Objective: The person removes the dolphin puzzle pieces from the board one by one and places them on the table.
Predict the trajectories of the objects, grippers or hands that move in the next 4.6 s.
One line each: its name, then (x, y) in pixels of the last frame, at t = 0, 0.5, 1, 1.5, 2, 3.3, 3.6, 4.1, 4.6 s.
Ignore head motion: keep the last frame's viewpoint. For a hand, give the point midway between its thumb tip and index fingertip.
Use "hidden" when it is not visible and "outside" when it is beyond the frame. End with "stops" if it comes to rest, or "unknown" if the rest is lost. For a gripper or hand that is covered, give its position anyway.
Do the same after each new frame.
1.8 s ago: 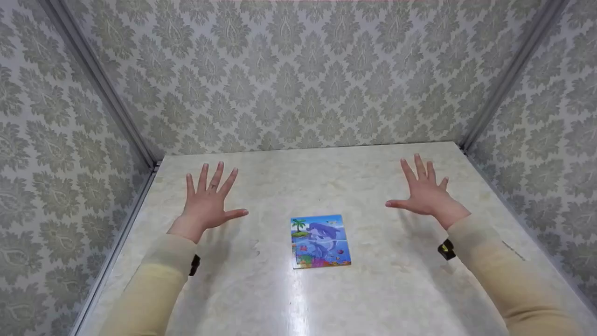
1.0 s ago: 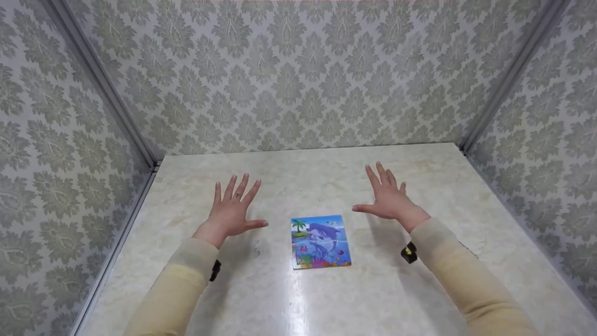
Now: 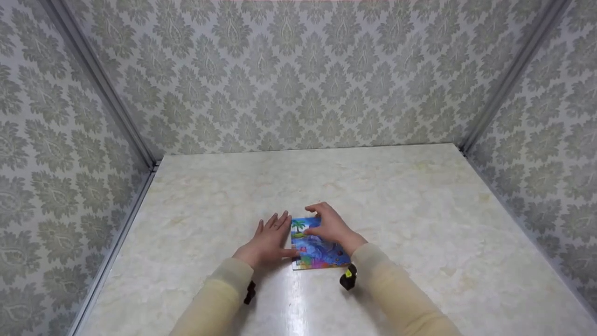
palm tree corner puzzle piece: (300, 228) (300, 228) (301, 228) (301, 227) (311, 218) (369, 208) stops
right hand: (300, 217) (296, 228) (297, 227) (295, 225) (307, 217) (364, 205) (365, 204) (363, 199) (344, 202)

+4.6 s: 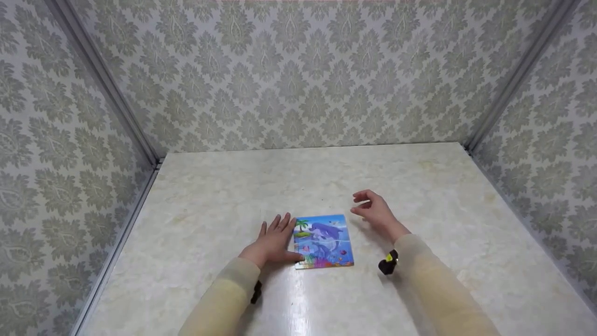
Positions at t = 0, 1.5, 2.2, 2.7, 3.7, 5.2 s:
sky and dolphin head edge puzzle piece: (318, 224) (319, 225) (321, 225) (342, 212) (400, 205) hidden
right hand: (347, 201) (315, 223) (318, 222) (338, 209) (393, 199) (372, 197)

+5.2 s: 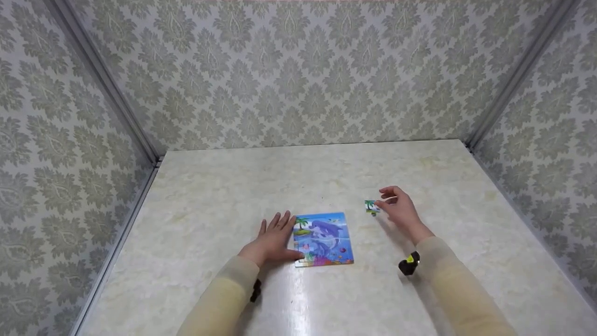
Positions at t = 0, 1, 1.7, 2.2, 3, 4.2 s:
sky and dolphin fin corner puzzle piece: (337, 222) (337, 222) (334, 221) (342, 218) (398, 204) (426, 208)
right hand: (372, 195) (328, 222) (327, 222) (337, 215) (392, 202) (424, 202)

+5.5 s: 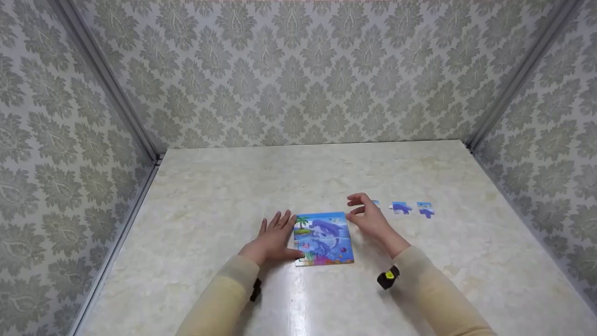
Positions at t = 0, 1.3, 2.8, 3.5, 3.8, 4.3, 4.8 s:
island shore and water edge puzzle piece: (304, 239) (304, 239) (372, 228) (379, 229) stops
right hand: (342, 204) (302, 235) (367, 223) (375, 221) (375, 215) (347, 217) (317, 227)

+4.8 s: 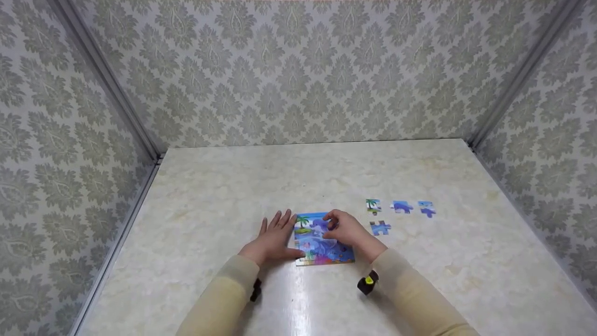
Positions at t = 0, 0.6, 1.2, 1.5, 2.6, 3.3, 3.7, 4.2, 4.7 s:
dolphin belly interior puzzle piece: (322, 238) (320, 235) (333, 230) (356, 230) (408, 229) stops
right hand: (318, 226) (313, 232) (324, 224) (350, 221) (402, 217) (384, 210) (354, 218) (333, 233) (335, 233)

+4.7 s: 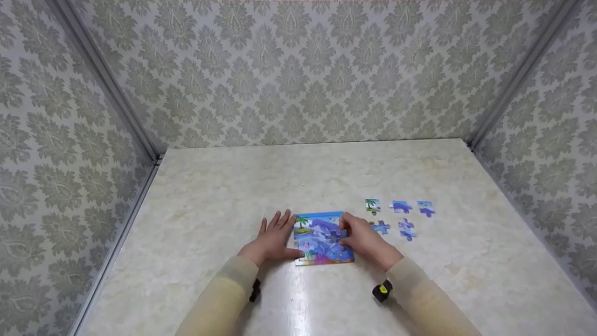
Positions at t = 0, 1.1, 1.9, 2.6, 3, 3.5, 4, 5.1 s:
dolphin body and water edge puzzle piece: (340, 233) (367, 227) (431, 227) stops
right hand: (334, 233) (365, 222) (426, 220) (429, 220) (420, 210) (376, 209) (319, 231) (299, 248)

